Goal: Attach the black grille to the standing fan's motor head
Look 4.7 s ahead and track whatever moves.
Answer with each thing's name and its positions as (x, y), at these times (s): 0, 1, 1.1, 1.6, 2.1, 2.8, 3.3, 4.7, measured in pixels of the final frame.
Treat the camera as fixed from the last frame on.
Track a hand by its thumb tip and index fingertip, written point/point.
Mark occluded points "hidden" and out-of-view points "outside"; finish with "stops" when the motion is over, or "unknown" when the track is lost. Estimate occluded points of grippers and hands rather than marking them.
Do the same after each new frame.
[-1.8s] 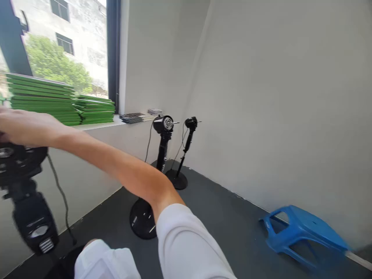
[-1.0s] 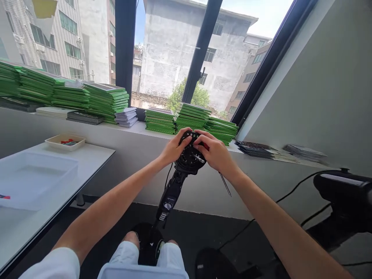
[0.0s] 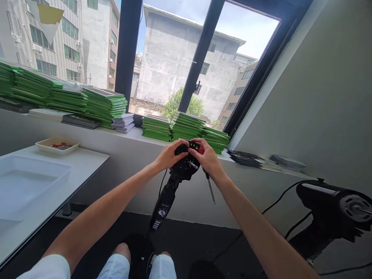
black standing fan: (167, 198) (168, 198) (167, 198) (167, 197) (167, 196) (168, 194) (167, 193) (159, 196)
black round grille: (187, 159) (186, 161) (185, 160) (185, 159) (186, 159) (187, 158) (185, 157) (172, 148)
red-handled screwdriver: (206, 173) hidden hidden (204, 180) (205, 169) (200, 138) (198, 143) hidden
left hand: (187, 152)/(190, 147) (185, 154)/(189, 149) (186, 154)/(189, 149) (186, 152)/(189, 150) (185, 151)/(188, 150) (186, 150)/(188, 150) (185, 150)/(187, 149) (182, 153)/(179, 150)
right hand: (188, 149)/(190, 141) (193, 157)/(185, 154) (194, 158)/(185, 155) (195, 159)/(185, 153) (211, 148)/(202, 151) (206, 124)/(199, 130) (198, 138)/(192, 141) outside

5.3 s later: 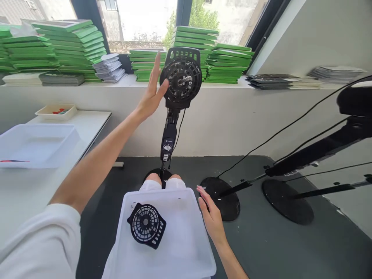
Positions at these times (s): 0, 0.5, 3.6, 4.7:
black standing fan: (170, 135) (165, 129) stops
black round grille: (182, 77) (178, 69) stops
black round grille: (146, 225) (146, 225) (146, 225) outside
white plastic tray: (163, 234) (143, 250) (148, 257) (159, 264)
left hand: (171, 80)/(171, 64) (126, 211)/(126, 210) (122, 240)/(115, 235) outside
right hand: (197, 200)/(194, 189) (173, 219)/(170, 209) unknown

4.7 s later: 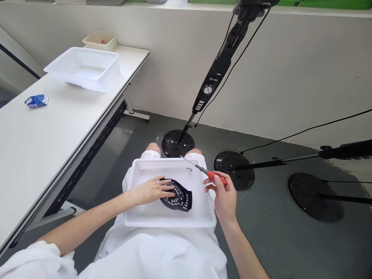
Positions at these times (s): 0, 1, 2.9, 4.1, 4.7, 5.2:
black round grille: (176, 195) (142, 164) (165, 159) hidden hidden hidden
red-handled screwdriver: (208, 174) (187, 175) (226, 167) hidden hidden outside
left hand: (164, 194)/(174, 195) (134, 166)/(133, 160) (159, 150)/(162, 147) (177, 173)/(177, 168) (179, 153)/(183, 150) (237, 31)/(241, 51)
right hand: (215, 174)/(213, 174) (174, 170)/(169, 168) (218, 168)/(209, 166) unknown

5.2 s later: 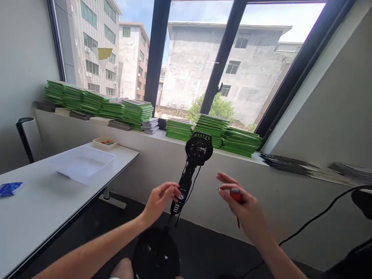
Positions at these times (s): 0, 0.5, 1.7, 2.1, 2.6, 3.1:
red-handled screwdriver: (236, 201) (213, 145) (217, 145) (220, 143) (216, 137) (214, 138)
left hand: (174, 188)/(180, 191) (199, 141)/(199, 132) (204, 145)/(207, 142) stops
right hand: (217, 192)/(215, 193) (203, 144)/(203, 145) (205, 143)/(209, 137) (212, 137)/(215, 136) (227, 117)/(228, 132) (222, 125)/(220, 138)

